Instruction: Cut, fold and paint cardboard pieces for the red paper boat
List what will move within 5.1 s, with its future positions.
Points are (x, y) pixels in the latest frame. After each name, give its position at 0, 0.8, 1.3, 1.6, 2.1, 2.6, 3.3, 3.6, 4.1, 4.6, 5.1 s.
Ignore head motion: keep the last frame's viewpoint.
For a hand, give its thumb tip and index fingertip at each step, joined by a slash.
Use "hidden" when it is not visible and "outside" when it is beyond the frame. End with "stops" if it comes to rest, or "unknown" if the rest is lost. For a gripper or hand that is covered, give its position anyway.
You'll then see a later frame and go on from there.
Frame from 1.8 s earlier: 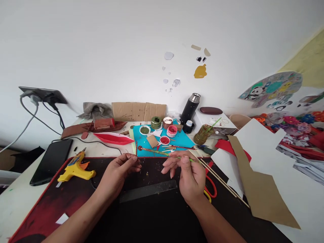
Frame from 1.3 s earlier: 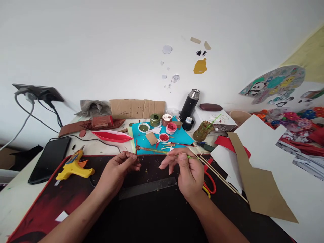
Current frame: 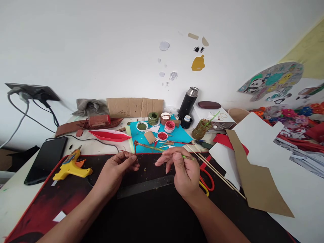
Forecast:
green-handled paintbrush: (164, 151) (166, 149) (166, 149) (166, 154) (166, 153) (165, 154) (166, 155) (165, 154) (164, 147) (157, 151) (156, 152)
small red-brown painted stick: (136, 148) (137, 147) (138, 148) (137, 146) (135, 146) (134, 146) (134, 146) (134, 147) (140, 155) (146, 162) (147, 165)
left hand: (140, 155)/(134, 159) (140, 156)/(137, 159) (141, 156)/(137, 159) (140, 155)/(136, 158) (139, 156)/(135, 158) (139, 156)/(136, 158) (140, 156)/(136, 159) (140, 156)/(136, 159) (146, 164)/(140, 164) (146, 169)/(145, 169) (147, 170)/(145, 169)
right hand: (176, 151)/(163, 156) (181, 147)/(167, 153) (180, 149)/(167, 155) (180, 151)/(167, 158) (180, 150)/(167, 158) (179, 151)/(166, 158) (179, 151)/(166, 158) (178, 151)/(164, 159) (163, 150)/(156, 150) (146, 163)/(147, 157) (150, 161)/(149, 162)

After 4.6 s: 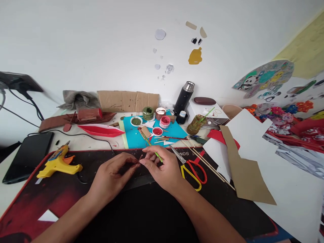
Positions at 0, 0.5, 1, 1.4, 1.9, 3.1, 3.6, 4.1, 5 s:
green-handled paintbrush: (151, 146) (149, 147) (149, 144) (146, 149) (147, 149) (157, 150) (158, 149) (157, 152) (179, 155)
small red-brown painted stick: (140, 158) (141, 161) (144, 159) (139, 162) (139, 161) (122, 147) (123, 147) (122, 147) (123, 138)
left hand: (139, 165)/(139, 164) (141, 165)/(138, 164) (138, 161)/(139, 160) (139, 165)/(139, 163) (137, 163)/(136, 164) (121, 147)/(122, 148) (122, 147)/(122, 148) (122, 147)/(122, 148) (124, 143)/(120, 143)
right hand: (139, 158)/(141, 153) (143, 157)/(143, 158) (147, 152)/(147, 153) (140, 162)/(139, 161) (141, 161)/(139, 159) (172, 149)/(158, 157) (173, 149)/(158, 158) (169, 151)/(155, 158) (193, 154)/(175, 162)

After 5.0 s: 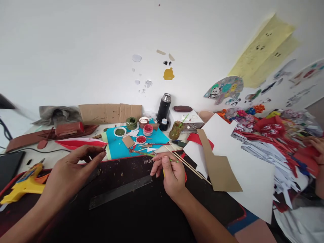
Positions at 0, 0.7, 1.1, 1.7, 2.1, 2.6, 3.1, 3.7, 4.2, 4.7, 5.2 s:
green-handled paintbrush: (153, 157) (183, 129) stops
small red-brown painted stick: (104, 148) (115, 152) (116, 153) (119, 154) (117, 155) (120, 148) (126, 116) (111, 118) (111, 121) stops
left hand: (105, 153)/(102, 154) (115, 156)/(113, 156) (115, 157)/(112, 156) (120, 158)/(116, 159) (119, 159)/(116, 159) (121, 151)/(117, 152) (125, 117)/(121, 119) (110, 120)/(108, 120) (112, 122)/(110, 122) (112, 121)/(109, 122) (111, 123)/(107, 119)
right hand: (165, 154)/(153, 164) (180, 134)/(175, 130) (176, 135)/(173, 130) (177, 139)/(174, 129) (180, 140)/(178, 128) (184, 158)/(179, 155) (147, 186)/(141, 183) (152, 182)/(146, 182) (150, 183)/(144, 184) (148, 188)/(142, 187) (148, 187)/(143, 188)

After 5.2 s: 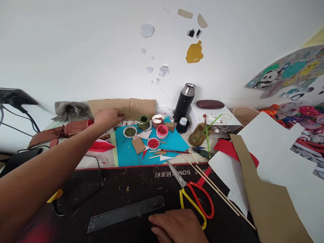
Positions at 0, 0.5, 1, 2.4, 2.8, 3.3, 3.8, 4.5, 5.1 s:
small red-brown painted stick: (122, 119) (123, 119) (123, 118) (129, 117) (129, 117) (127, 116) (127, 116) (123, 117) (123, 117)
left hand: (122, 120)/(118, 115) (122, 118)/(118, 117) (123, 119)/(118, 118) (130, 118)/(126, 119) (130, 118)/(125, 119) (127, 116)/(123, 119) (129, 117)/(124, 119) (100, 162)/(96, 173) (123, 220)/(128, 198)
right hand: (155, 230)/(149, 221) (156, 231)/(150, 220) (153, 230)/(149, 221) (149, 234)/(149, 221) (153, 235)/(150, 222) (154, 235)/(150, 221) (155, 233)/(150, 221) (154, 227)/(150, 223) (161, 202)/(157, 200)

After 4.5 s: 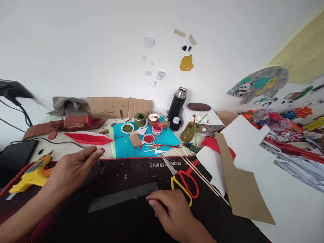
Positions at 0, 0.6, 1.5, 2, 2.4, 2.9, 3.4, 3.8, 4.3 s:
red and white paper triangle: hidden outside outside outside (26, 241) (106, 189) (136, 196) (139, 203) (154, 214)
left hand: (103, 150)/(97, 161) (120, 204)/(124, 186) (122, 195)/(125, 190) (27, 224)/(37, 211) (22, 237)/outside (114, 195)/(103, 199) (146, 192)/(138, 198) (152, 199)/(140, 200) (145, 199)/(145, 196)
right hand: (150, 201)/(145, 202) (155, 185)/(151, 186) (155, 180)/(156, 177) (144, 191)/(144, 186) (144, 194)/(141, 191) (142, 196)/(139, 196) (147, 186)/(143, 185) (140, 187)/(143, 190) (150, 195)/(159, 203)

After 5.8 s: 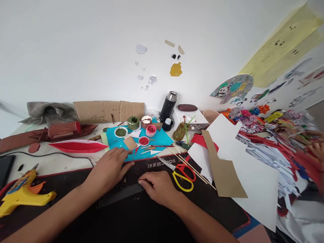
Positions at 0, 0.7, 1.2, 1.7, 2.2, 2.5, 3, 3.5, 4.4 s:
white lid with red paint: (144, 141) (144, 139) (164, 136) stops
small brown cardboard rectangle: (130, 143) (130, 143) (130, 143) (130, 143) (130, 143) (132, 143) (134, 142) (139, 138) (143, 137)
left hand: (133, 162)/(132, 157) (147, 142)/(145, 134) (164, 138)/(167, 126) (111, 192)/(115, 178) (119, 191)/(118, 187) (131, 148)/(129, 143) (135, 144)/(134, 144) (137, 142)/(139, 135) (122, 176)/(124, 169)
right hand: (139, 182)/(136, 182) (134, 194)/(135, 189) (133, 198)/(136, 190) (137, 194)/(136, 189) (142, 181)/(139, 183) (142, 181)/(138, 183) (141, 183)/(138, 184) (139, 187)/(137, 187) (139, 189)/(137, 189)

